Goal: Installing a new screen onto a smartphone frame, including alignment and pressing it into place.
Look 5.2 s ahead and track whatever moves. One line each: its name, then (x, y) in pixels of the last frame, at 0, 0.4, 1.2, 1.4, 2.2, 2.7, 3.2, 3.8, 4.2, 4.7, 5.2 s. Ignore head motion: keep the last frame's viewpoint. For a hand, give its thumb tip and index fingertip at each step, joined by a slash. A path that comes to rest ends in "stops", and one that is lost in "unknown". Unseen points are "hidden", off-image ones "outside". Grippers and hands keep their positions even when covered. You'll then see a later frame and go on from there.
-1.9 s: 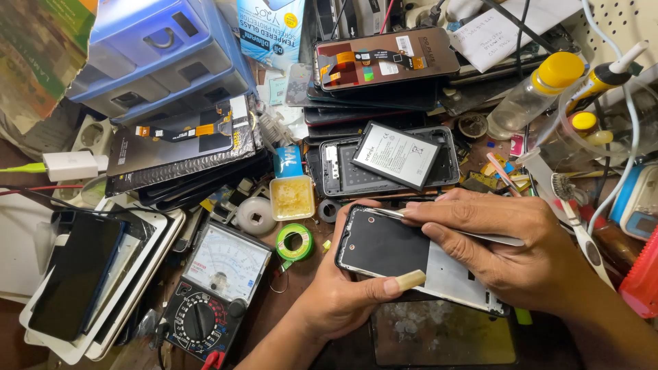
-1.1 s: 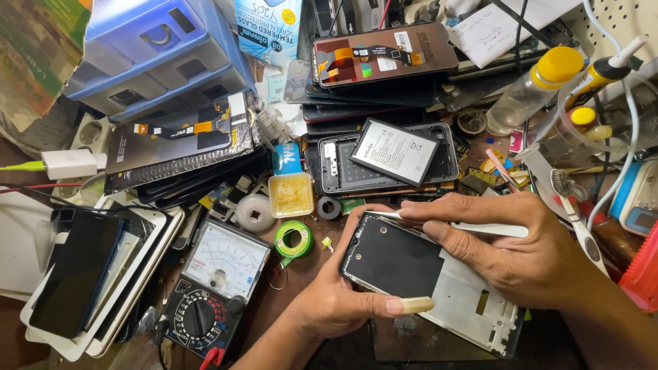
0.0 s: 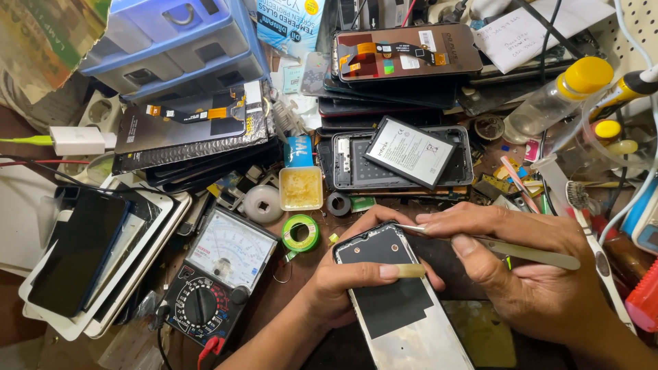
black and silver smartphone frame: (402, 311) (402, 311) (417, 307) (417, 307) (415, 309) (423, 307) (421, 306) (407, 309) (397, 323) (403, 326) (400, 304)
slim metal scraping tool: (489, 245) (487, 247) (469, 267) (469, 272) (475, 267) (475, 276) (475, 275) (487, 247) (492, 233) (467, 231) (495, 224)
left hand: (393, 271)/(408, 231) (393, 273)/(406, 233) (408, 275)/(400, 232) (403, 275)/(402, 229) (401, 274)/(404, 237) (409, 272)/(403, 231) (410, 270)/(404, 231) (394, 269)/(407, 238) (398, 291)/(417, 253) (415, 306)/(418, 271) (390, 265)/(403, 230)
right hand: (464, 237)/(429, 228) (458, 238)/(426, 228) (441, 256)/(413, 239) (441, 256)/(418, 245) (441, 256)/(413, 245) (445, 259)/(422, 245) (447, 259)/(420, 245) (457, 239)/(427, 221) (437, 243)/(431, 213) (431, 223)/(441, 244) (455, 208)/(433, 208)

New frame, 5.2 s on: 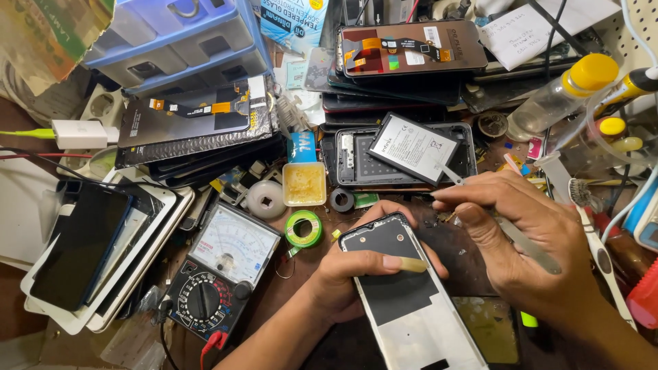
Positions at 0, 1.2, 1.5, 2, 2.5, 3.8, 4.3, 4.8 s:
black and silver smartphone frame: (406, 301) (430, 283) (431, 285) (432, 283) (432, 282) (430, 285) (429, 283) (423, 291)
slim metal scraping tool: (503, 221) (525, 226) (506, 231) (485, 246) (483, 252) (476, 257) (489, 251) (514, 244)
left hand: (396, 262)/(408, 227) (401, 240)/(414, 189) (406, 243)/(418, 207) (409, 244)/(416, 210) (409, 242)/(416, 212) (409, 246)/(415, 216) (405, 248)/(412, 213) (397, 248)/(417, 218)
right hand: (463, 205)/(440, 205) (464, 208)/(447, 210) (457, 222)/(438, 207) (436, 238)/(423, 216) (432, 241)/(419, 218) (441, 237)/(415, 228) (443, 240)/(423, 226) (460, 226)/(443, 209)

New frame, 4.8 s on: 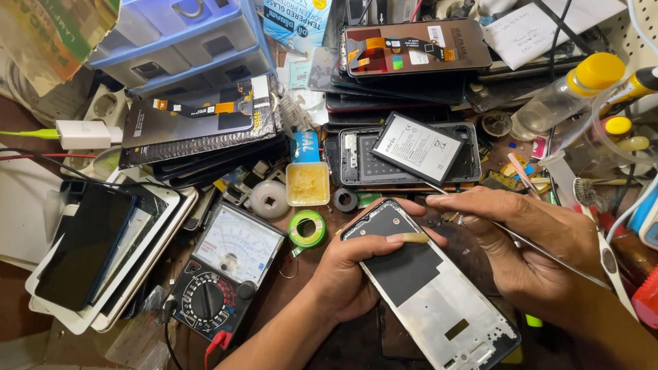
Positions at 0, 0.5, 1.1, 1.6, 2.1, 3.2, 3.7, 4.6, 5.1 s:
black and silver smartphone frame: (426, 285) (404, 322) (386, 285) (384, 283) (392, 288) (388, 285) stops
slim metal scraping tool: (517, 236) (498, 241) (532, 229) (534, 225) (515, 236) (517, 244) (504, 240) (495, 234) (492, 237)
left hand: (400, 242)/(419, 213) (344, 213)/(463, 240) (364, 198)/(445, 234) (357, 195)/(448, 211) (364, 204)/(453, 245) (370, 199)/(450, 245) (371, 199)/(447, 249) (366, 196)/(444, 248) (367, 197)/(441, 251)
right hand: (462, 220)/(446, 202) (430, 239)/(423, 231) (464, 213)/(451, 206) (484, 206)/(462, 181) (454, 222)/(440, 199) (466, 259)/(444, 228) (456, 234)/(435, 219) (453, 227)/(431, 212) (448, 228)/(428, 215)

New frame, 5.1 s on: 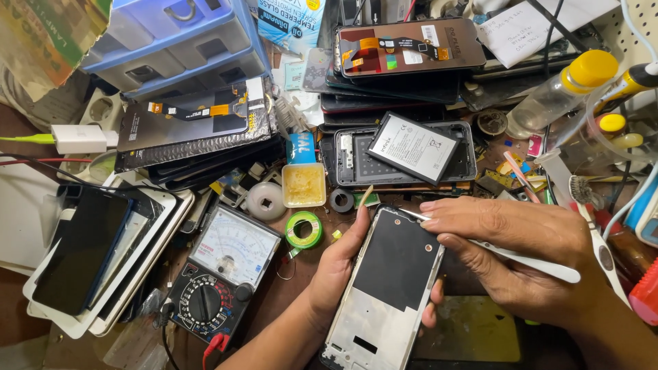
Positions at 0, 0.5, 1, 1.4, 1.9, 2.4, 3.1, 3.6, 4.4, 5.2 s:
slim metal scraping tool: (491, 248) (482, 244) (485, 247) (494, 246) (493, 248) (490, 249) (496, 246) (479, 249) (498, 262) (484, 253)
left hand: (365, 204)/(440, 259) (364, 205)/(443, 256) (370, 209)/(447, 264) (367, 205)/(441, 253) (370, 207)/(441, 262) (369, 210)/(451, 278) (372, 208)/(445, 260) (369, 209)/(448, 266) (368, 209)/(441, 269) (367, 206)/(438, 258)
right hand: (447, 238)/(426, 225) (435, 240)/(421, 225) (439, 246)/(424, 228) (447, 241)/(428, 223) (444, 236)/(429, 224) (440, 250)/(424, 232) (447, 238)/(430, 218) (431, 241)/(416, 227) (447, 251)/(426, 234) (438, 239)/(418, 227)

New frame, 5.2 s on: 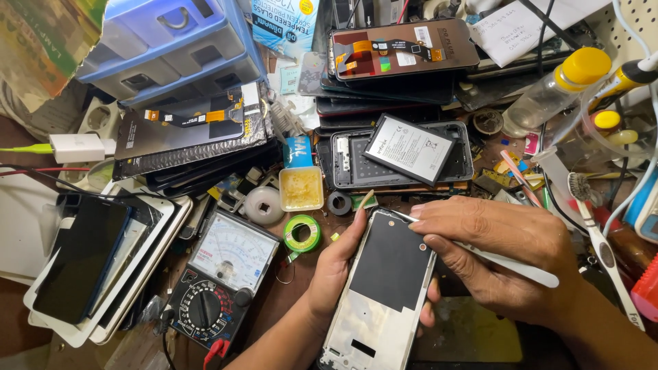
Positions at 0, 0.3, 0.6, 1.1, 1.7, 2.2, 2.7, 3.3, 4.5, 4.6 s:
black and silver smartphone frame: (380, 294) (379, 292) (380, 292) (382, 296) (387, 301) (405, 280) (399, 277) (393, 268) (404, 273) (405, 274)
slim metal scraping tool: (479, 253) (479, 251) (478, 251) (478, 249) (483, 239) (512, 227) (493, 219) (482, 223) (369, 222) (369, 223)
left hand: (363, 208)/(436, 258) (365, 208)/(438, 258) (365, 206)/(437, 255) (367, 208)/(437, 257) (371, 211)/(447, 273) (346, 206)/(392, 167) (345, 215)/(390, 188) (400, 234)/(380, 186) (388, 231)/(372, 195) (388, 230)/(373, 197)
right hand: (433, 240)/(413, 228) (431, 238)/(416, 226) (433, 241)/(415, 226) (432, 240)/(418, 228) (433, 238)/(417, 224) (483, 211)/(453, 187) (497, 225)/(457, 204) (459, 228)/(454, 217) (404, 239)/(384, 224) (403, 239)/(386, 226)

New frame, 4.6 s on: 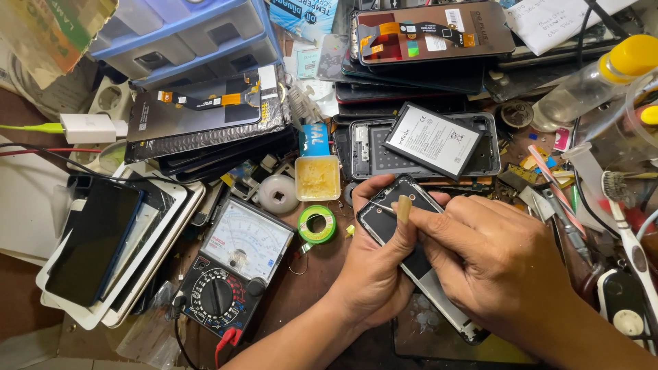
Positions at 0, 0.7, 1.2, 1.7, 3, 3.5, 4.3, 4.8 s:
black and silver smartphone frame: (424, 262) (426, 266) (428, 265) (435, 272) (425, 267) (430, 275) (414, 289) (441, 273)
slim metal scraping tool: (389, 209) (388, 213) (386, 215) (385, 230) (386, 213) (381, 220) (467, 211) (482, 209)
left hand: (409, 216)/(391, 183) (413, 217)/(393, 187) (414, 220)/(392, 188) (415, 230)/(398, 190) (405, 213)/(392, 185) (407, 222)/(402, 190) (347, 191)/(417, 205) (366, 192)/(416, 184)
right hand: (424, 226)/(407, 212) (427, 233)/(407, 221) (427, 233)/(396, 219) (423, 242)/(391, 229) (426, 231)/(402, 213) (422, 235)/(407, 234) (475, 217)/(463, 204) (472, 213)/(470, 204)

